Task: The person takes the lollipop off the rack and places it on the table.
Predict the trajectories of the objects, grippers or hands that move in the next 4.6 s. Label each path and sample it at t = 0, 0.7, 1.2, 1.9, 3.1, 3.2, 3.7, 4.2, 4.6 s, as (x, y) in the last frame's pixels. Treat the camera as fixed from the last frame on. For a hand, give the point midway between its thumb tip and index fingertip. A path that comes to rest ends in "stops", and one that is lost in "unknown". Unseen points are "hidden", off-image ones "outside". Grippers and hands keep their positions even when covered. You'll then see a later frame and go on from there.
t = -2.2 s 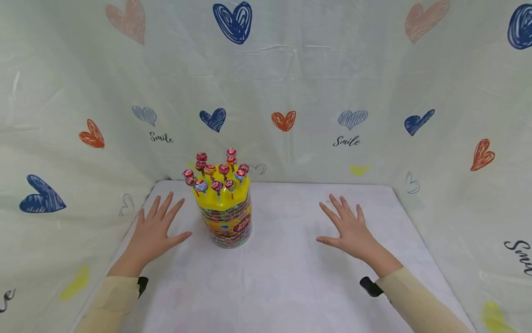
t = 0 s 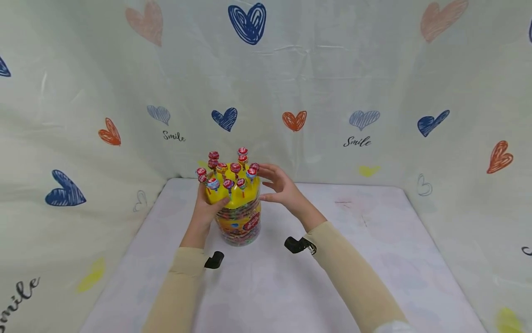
dark red lollipop: (254, 167) (255, 168) (264, 160) (273, 191) (278, 216) stops
right hand: (256, 180) (253, 178) (263, 169) (271, 194) (275, 222) (274, 222) (274, 222) (279, 217) (268, 196)

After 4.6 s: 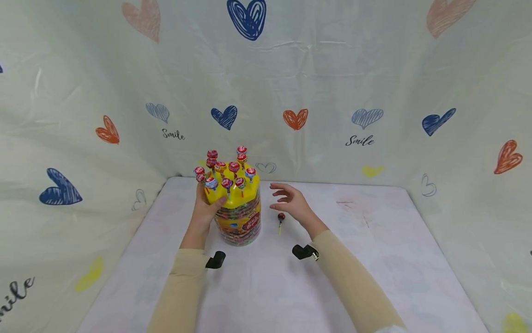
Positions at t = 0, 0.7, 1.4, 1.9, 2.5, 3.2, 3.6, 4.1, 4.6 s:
blue lollipop: (250, 173) (250, 173) (249, 174) (249, 175) (249, 174) (255, 165) (273, 177) (292, 197) (295, 212)
right hand: (268, 196) (251, 183) (247, 183) (246, 180) (246, 177) (252, 167) (270, 178) (287, 199) (293, 213)

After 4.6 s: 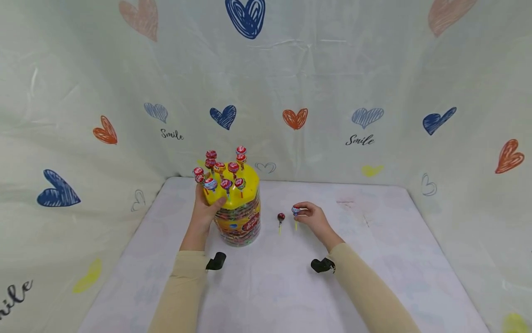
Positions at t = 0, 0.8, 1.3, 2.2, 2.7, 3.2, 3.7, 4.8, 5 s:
right hand: (292, 214) (288, 220) (288, 221) (288, 220) (288, 207) (269, 194) (248, 194) (237, 194) (237, 192)

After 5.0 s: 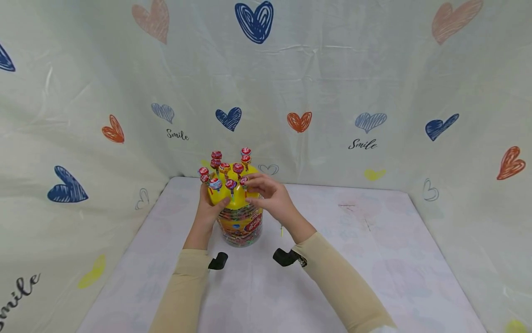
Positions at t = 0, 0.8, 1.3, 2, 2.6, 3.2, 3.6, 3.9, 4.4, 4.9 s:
green lollipop: (244, 183) (263, 178) (286, 192) (299, 209) (299, 220) stops
right hand: (242, 192) (260, 184) (283, 194) (296, 211) (297, 222) (296, 223) (296, 220) (291, 212) (269, 201) (253, 180)

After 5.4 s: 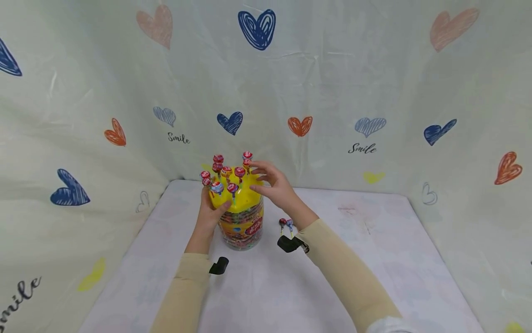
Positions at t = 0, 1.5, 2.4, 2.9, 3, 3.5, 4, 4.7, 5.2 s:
orange lollipop: (247, 164) (291, 192) (308, 214) (308, 223) stops
right hand: (246, 174) (289, 197) (306, 218) (306, 227) (306, 227) (303, 228) (304, 219) (276, 193) (256, 175)

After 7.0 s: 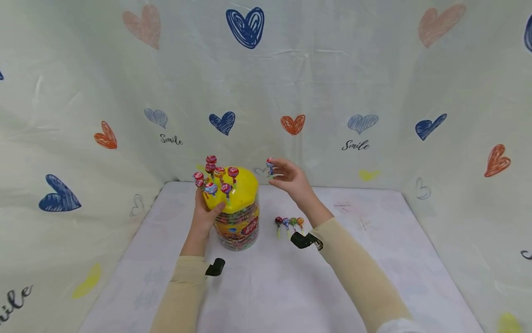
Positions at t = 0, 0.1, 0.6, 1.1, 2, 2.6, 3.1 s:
blue and pink lollipop: (270, 165) (275, 167) (295, 186) (305, 206) (310, 222) stops
right hand: (267, 171) (272, 173) (293, 192) (303, 209) (308, 226) stops

